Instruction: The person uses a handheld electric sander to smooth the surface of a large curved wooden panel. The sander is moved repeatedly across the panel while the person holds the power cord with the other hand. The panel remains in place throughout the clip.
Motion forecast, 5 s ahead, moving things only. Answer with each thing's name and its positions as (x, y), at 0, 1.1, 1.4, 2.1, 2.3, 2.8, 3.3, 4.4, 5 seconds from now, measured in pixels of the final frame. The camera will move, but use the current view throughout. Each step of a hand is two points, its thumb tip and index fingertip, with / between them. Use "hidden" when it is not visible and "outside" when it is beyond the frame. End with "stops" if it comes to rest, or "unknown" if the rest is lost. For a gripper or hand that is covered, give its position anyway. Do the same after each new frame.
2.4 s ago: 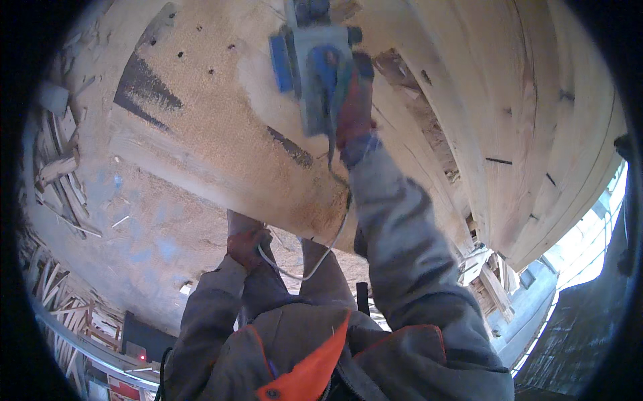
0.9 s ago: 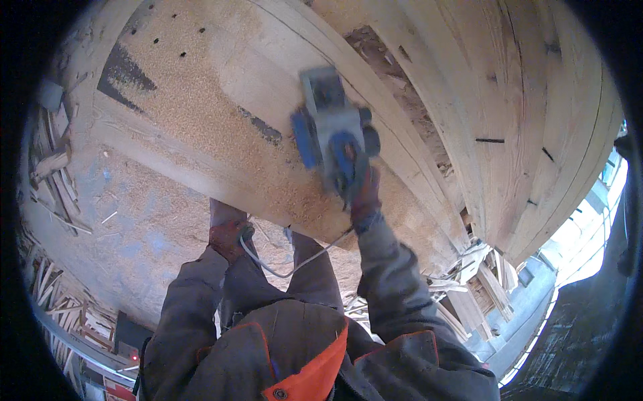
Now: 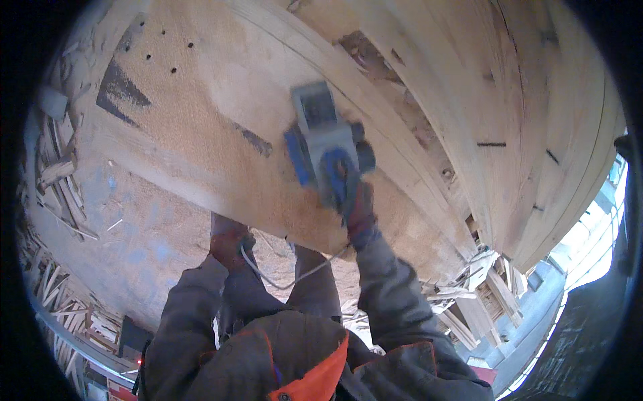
blue and gray electric sander: (328, 145) (300, 104) (283, 29) (252, 63) (242, 8) (245, 138) (198, 20) (198, 29) (185, 50)
gray power cord: (286, 287) (282, 287) (294, 276) (278, 283) (289, 271) (281, 284) (294, 265) (295, 265) (280, 271)
left hand: (248, 251)/(248, 237) (250, 252)/(248, 234) (244, 256)/(243, 237) (239, 247)/(239, 233) (236, 251)/(236, 239) (245, 252)/(243, 234) (241, 259)/(239, 242) (244, 257)/(240, 239) (235, 250)/(232, 235)
right hand: (341, 187)/(343, 169) (312, 136)/(319, 119) (301, 29)/(298, 28) (283, 55)/(268, 54) outside (275, 156)/(264, 149) outside (207, 2)/(200, 11) (205, 25)/(199, 33)

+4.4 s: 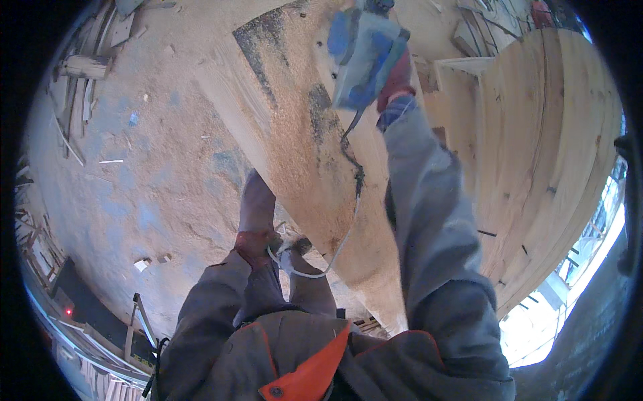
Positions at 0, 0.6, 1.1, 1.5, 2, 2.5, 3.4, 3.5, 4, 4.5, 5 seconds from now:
blue and gray electric sander: (366, 50) (351, 59) (350, 35) (308, 96) outside (281, 27) outside outside outside outside outside
gray power cord: (321, 276) (314, 278) (311, 268) (248, 271) (175, 183) (98, 123) (128, 14) (120, 6) (157, 24) (124, 35) (139, 37)
left hand: (273, 255)/(273, 236) (272, 245)/(275, 230) (262, 244)/(263, 224) (217, 211)/(223, 188) (147, 127)/(163, 113) (121, 62)/(137, 50) outside outside outside (147, 7)/(159, 8) (146, 2)/(157, 1)
right hand: (394, 41)/(375, 38) (387, 60)/(367, 56) (383, 30)/(364, 28) (329, 118)/(317, 116) (392, 4)/outside (272, 43)/(265, 54) outside outside/(338, 2) (409, 12)/(391, 5) outside/(347, 2) (410, 5)/outside

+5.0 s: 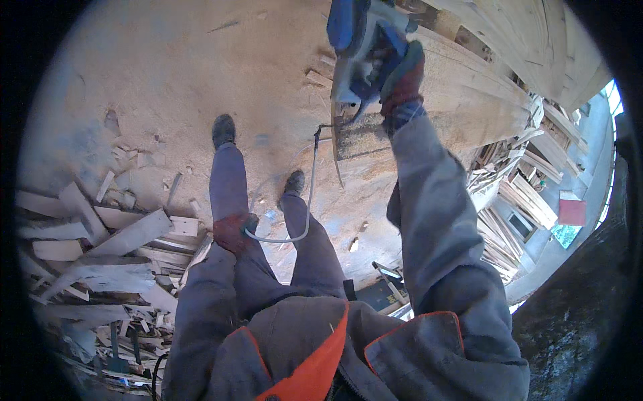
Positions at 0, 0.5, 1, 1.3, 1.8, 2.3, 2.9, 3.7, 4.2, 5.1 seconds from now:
blue and gray electric sander: (366, 45) (368, 97) (393, 44) (347, 108) (420, 33) (383, 35) (429, 27) (336, 1) (445, 30) (349, 12)
gray power cord: (300, 238) (282, 258) (269, 235) (235, 262) (375, 367) hidden hidden hidden hidden hidden
left hand: (253, 234)/(250, 222) (254, 227)/(253, 211) (217, 213)/(208, 200) (182, 210)/(178, 203) unknown
right hand: (416, 47)/(389, 40) (393, 124)/(393, 111) (428, 62)/(405, 48) (363, 141)/(345, 133) (426, 44)/(402, 54) (378, 49)/(356, 63) (435, 29)/(409, 25) outside/(296, 9) (450, 34)/(434, 30) (330, 16)/(317, 20)

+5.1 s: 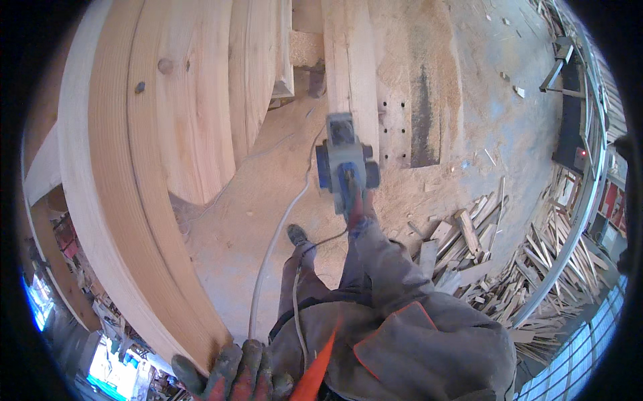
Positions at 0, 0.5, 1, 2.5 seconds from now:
blue and gray electric sander: (346, 162) (340, 51) (337, 27) (358, 136)
gray power cord: (302, 346) (300, 303) (334, 253) (346, 340)
left hand: (294, 383)/(255, 338) (186, 376)/(233, 356) (292, 385)/(248, 355) (274, 369)/(242, 351)
right hand: (356, 186)/(355, 185) (349, 45)/(345, 55) outside/(349, 8) (367, 151)/(367, 153)

